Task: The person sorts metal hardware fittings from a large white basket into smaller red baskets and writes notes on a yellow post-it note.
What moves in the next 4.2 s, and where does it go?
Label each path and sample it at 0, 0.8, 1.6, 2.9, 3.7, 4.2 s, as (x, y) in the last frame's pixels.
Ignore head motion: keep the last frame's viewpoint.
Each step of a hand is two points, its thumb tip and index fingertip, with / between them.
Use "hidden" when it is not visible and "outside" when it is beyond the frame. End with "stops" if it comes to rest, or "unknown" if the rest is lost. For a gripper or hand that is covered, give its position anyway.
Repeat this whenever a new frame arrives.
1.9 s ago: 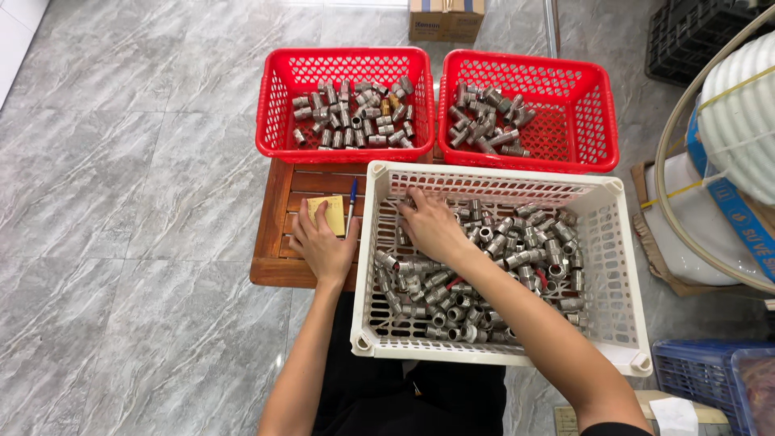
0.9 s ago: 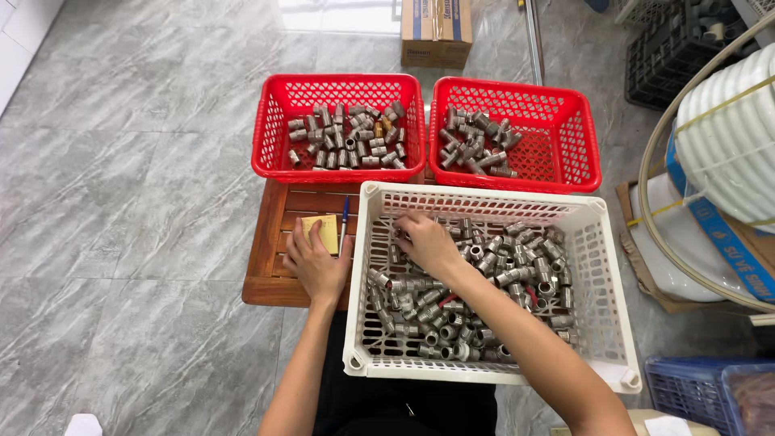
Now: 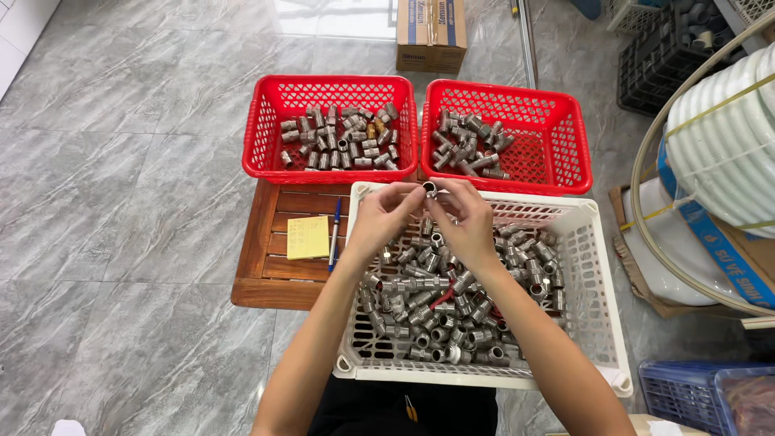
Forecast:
short straight metal fitting: (430, 190) (415, 209) (415, 212) (406, 194) (297, 147) (297, 147)
left hand: (426, 193)/(424, 188) (404, 197)/(420, 190) (404, 205)/(424, 186) (410, 203)/(399, 188) (321, 220)/(289, 218) (326, 232)/(320, 235)
right hand: (430, 201)/(433, 177) (412, 215)/(414, 198) (408, 220)/(422, 198) (419, 207)/(417, 189) (422, 204)/(417, 198) (421, 206)/(416, 200)

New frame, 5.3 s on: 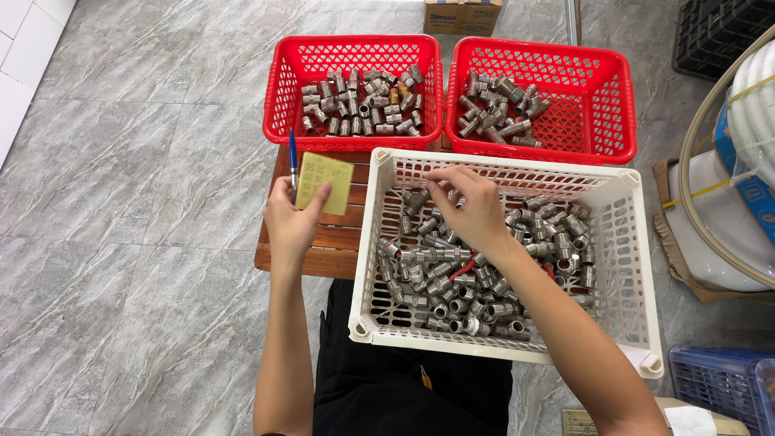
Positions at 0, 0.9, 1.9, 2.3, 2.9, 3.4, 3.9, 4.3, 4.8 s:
yellow post-it note pad: (325, 184) (431, 238) (406, 188) (406, 192) (408, 191) (409, 192) (410, 211) (324, 202) (324, 210)
blue and white pen: (294, 172) (478, 168) (456, 254) (457, 250) (457, 249) (460, 247) (413, 200) (311, 193) (328, 207)
left hand: (332, 186)/(312, 188) (434, 241)/(423, 214) (398, 192)/(404, 179) (399, 192)/(407, 181) (399, 191)/(407, 180) (400, 192)/(408, 181) (421, 211)/(419, 182) (316, 196)/(309, 183) (333, 208)/(327, 196)
right hand: (432, 184)/(425, 176) (489, 148)/(495, 134) (415, 215)/(424, 222) (418, 215)/(427, 222) (417, 215)/(427, 223) (421, 214)/(430, 220) (431, 191)/(422, 165) (442, 178)/(434, 166) (427, 205)/(425, 198)

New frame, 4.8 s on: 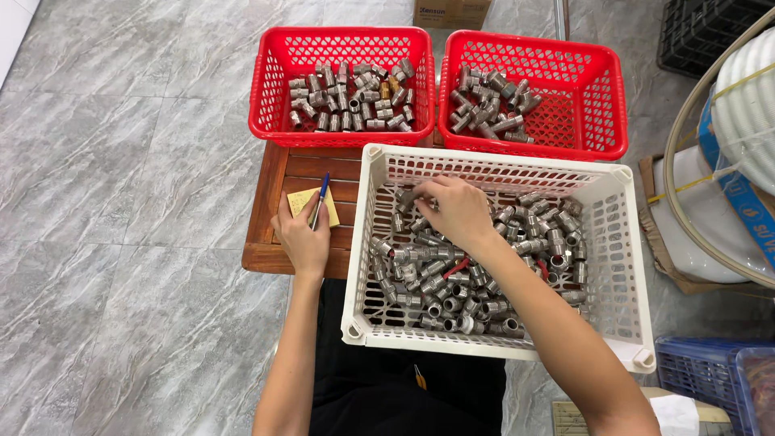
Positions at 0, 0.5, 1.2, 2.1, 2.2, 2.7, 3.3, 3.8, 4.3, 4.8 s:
metal tee fitting: (407, 199) (408, 204) (434, 158) (441, 154) (437, 156) (443, 158) (435, 154) (423, 169) (457, 162) (534, 125)
left hand: (323, 206)/(317, 194) (319, 201)/(313, 190) (425, 166)/(426, 141) (432, 161)/(429, 146) (426, 156)/(429, 143) (441, 179)/(434, 143) (417, 154)/(424, 137) (413, 153)/(435, 148) (415, 157)/(423, 146) (415, 157)/(425, 150)
right hand: (420, 203)/(418, 197) (418, 217)/(420, 195) (443, 166)/(447, 139) (443, 165)/(454, 144) (438, 170)/(452, 149) (451, 157)/(454, 142) (451, 159)/(454, 140) (420, 188)/(428, 154) (466, 148)/(468, 148) (539, 126)/(557, 113)

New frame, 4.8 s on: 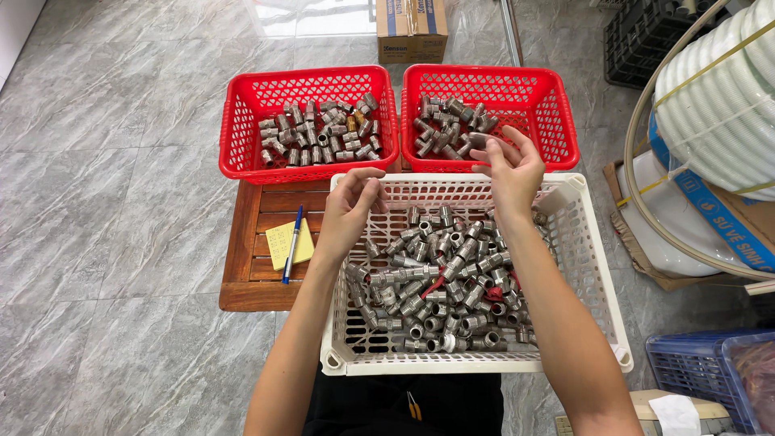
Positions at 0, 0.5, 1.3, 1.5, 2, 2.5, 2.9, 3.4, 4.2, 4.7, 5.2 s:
yellow post-it note pad: (289, 243) (289, 243) (287, 240) (271, 233) (364, 229) (376, 219) (381, 225) (383, 229) stops
blue and white pen: (292, 246) (292, 246) (291, 243) (274, 235) (369, 232) (481, 217) (446, 252) (434, 271) (435, 275) (441, 273) (420, 240)
left hand: (376, 181)/(385, 174) (279, 225)/(247, 235) (298, 246)/(269, 241) (285, 236)/(262, 235) (382, 244)/(364, 215) (362, 219)/(372, 208) (370, 221)/(380, 210) (372, 225)/(383, 217) (371, 226)/(384, 217) (372, 227)/(383, 217) (367, 228)/(345, 186)
right hand: (489, 142)/(505, 129) (461, 150)/(465, 138) (413, 188)/(410, 181) (399, 199)/(395, 191) (402, 194)/(378, 188) (419, 177)/(410, 175) (393, 232)/(402, 229) (386, 248)/(397, 248) (391, 246)/(401, 253) (388, 247)/(398, 252) (403, 217)/(412, 183)

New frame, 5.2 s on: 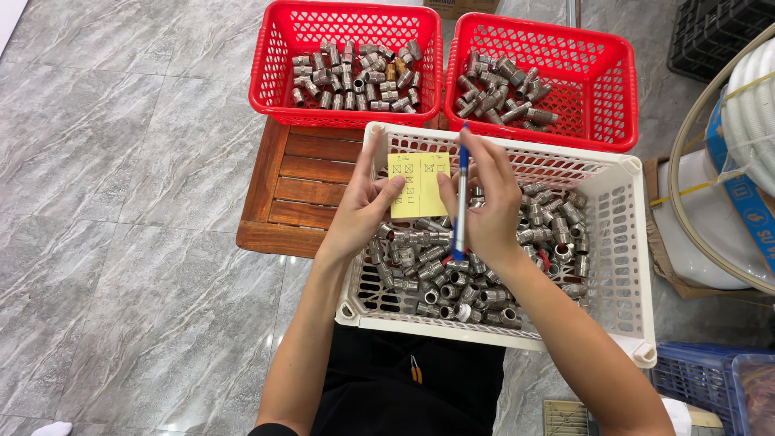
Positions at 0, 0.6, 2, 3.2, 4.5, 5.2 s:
yellow post-it note pad: (419, 185) (410, 181) (321, 179) stops
blue and white pen: (461, 196) (393, 177) (331, 179) stops
short metal hex fitting: hidden hidden (399, 200) (429, 171) (427, 163) (427, 165)
left hand: (402, 178)/(384, 131) (399, 184)/(396, 152) (302, 173)/(297, 163) (422, 164)/(436, 164) (432, 176)/(436, 158) (419, 168)/(424, 160)
right hand: (444, 171)/(462, 133) (441, 168)/(452, 126) (392, 213)/(399, 198) (429, 176)/(429, 154) (427, 169)/(426, 150) (426, 170)/(431, 149)

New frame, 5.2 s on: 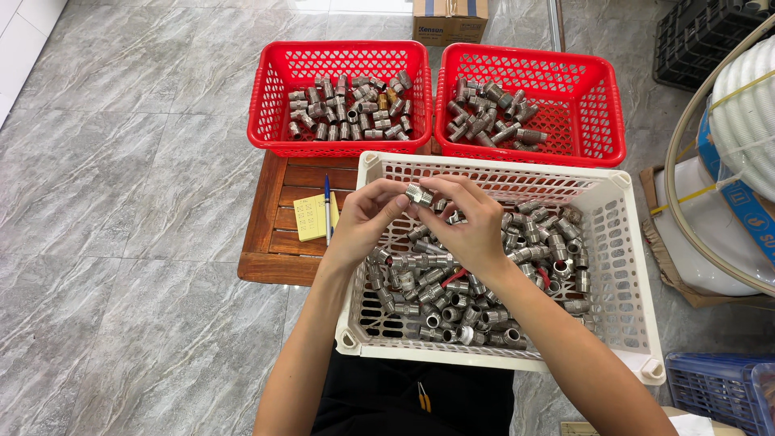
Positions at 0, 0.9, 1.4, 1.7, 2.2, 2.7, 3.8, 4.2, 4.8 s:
yellow post-it note pad: (317, 217) (317, 217) (317, 217) (317, 217) (317, 217) (314, 220) (392, 221) (391, 210) (386, 207)
blue and white pen: (328, 211) (328, 211) (328, 211) (328, 211) (328, 211) (329, 212) (414, 216) (499, 220) (454, 250)
short metal hex fitting: (419, 195) (407, 195) (355, 163) (302, 122) hidden hidden hidden hidden hidden
left hand: (411, 200)/(415, 191) (396, 190)/(400, 189) (341, 164)/(348, 162) (294, 120)/(285, 121) (314, 202)/(276, 206) (337, 218)/(298, 219) (422, 222)/(404, 200) (389, 195)/(398, 183) (385, 196)/(395, 181)
right hand: (418, 201)/(420, 183) (412, 209)/(413, 185) (418, 203)/(413, 191) (421, 202)/(417, 195) (420, 200)/(417, 197) (425, 202)/(419, 198) (435, 192)/(415, 184) (457, 177)/(465, 179) (408, 225)/(414, 224)

